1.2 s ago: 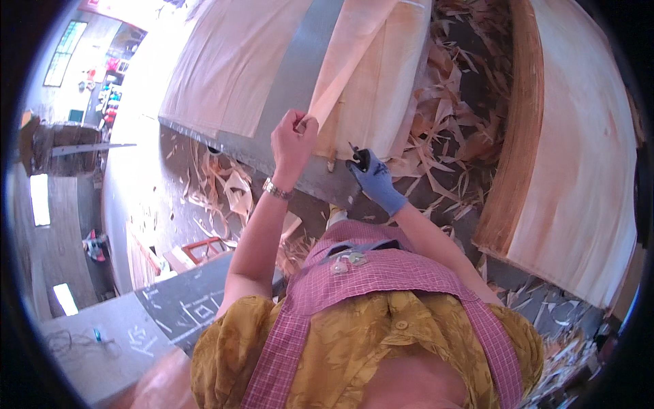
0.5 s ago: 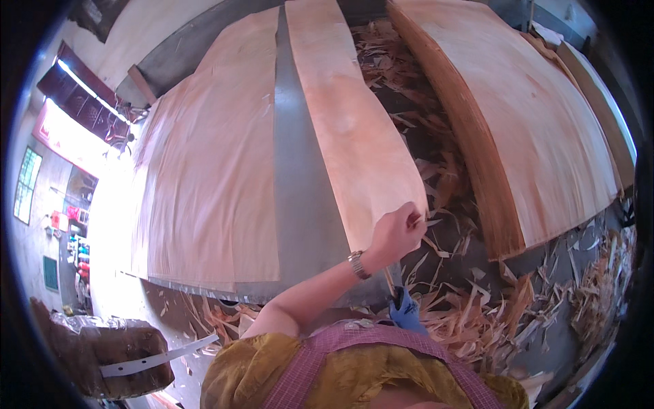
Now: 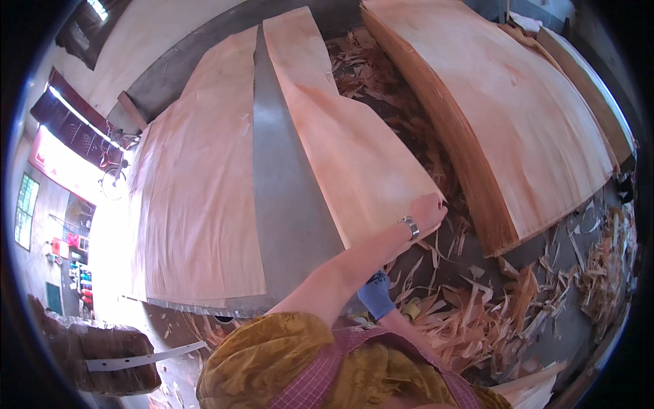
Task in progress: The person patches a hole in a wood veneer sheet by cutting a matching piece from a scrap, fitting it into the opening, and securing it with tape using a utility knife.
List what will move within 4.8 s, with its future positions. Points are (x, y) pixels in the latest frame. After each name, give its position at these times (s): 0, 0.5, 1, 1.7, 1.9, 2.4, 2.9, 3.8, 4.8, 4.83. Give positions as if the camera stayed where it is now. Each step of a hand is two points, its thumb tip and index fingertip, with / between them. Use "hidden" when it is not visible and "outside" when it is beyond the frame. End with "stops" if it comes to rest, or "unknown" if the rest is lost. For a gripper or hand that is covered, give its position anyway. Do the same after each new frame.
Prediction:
large wood veneer sheet: (345, 141) (388, 115) (493, 117) (561, 99) (569, 99) (577, 105) (562, 111) (550, 119) (553, 161) (553, 162)
utility knife: (421, 262) (468, 216) (590, 182) (621, 155) (622, 152) (620, 150) (610, 167) (597, 181) stops
left hand: (445, 210)/(436, 205) (417, 191)/(411, 178) (414, 248)/(414, 259) (481, 184)/(484, 187) (503, 182)/(504, 185) (523, 187)/(523, 191) (524, 200)/(525, 205) (525, 215)/(526, 218) (499, 230)/(498, 232) (497, 232)/(497, 234)
right hand: (354, 276)/(359, 267) (465, 218)/(464, 236) (590, 183)/(588, 187) (618, 153)/(618, 159) (621, 151)/(618, 154) (618, 150)/(617, 153) (608, 166)/(606, 165) (596, 180)/(596, 176) (599, 185)/(598, 179) (599, 184)/(598, 179)

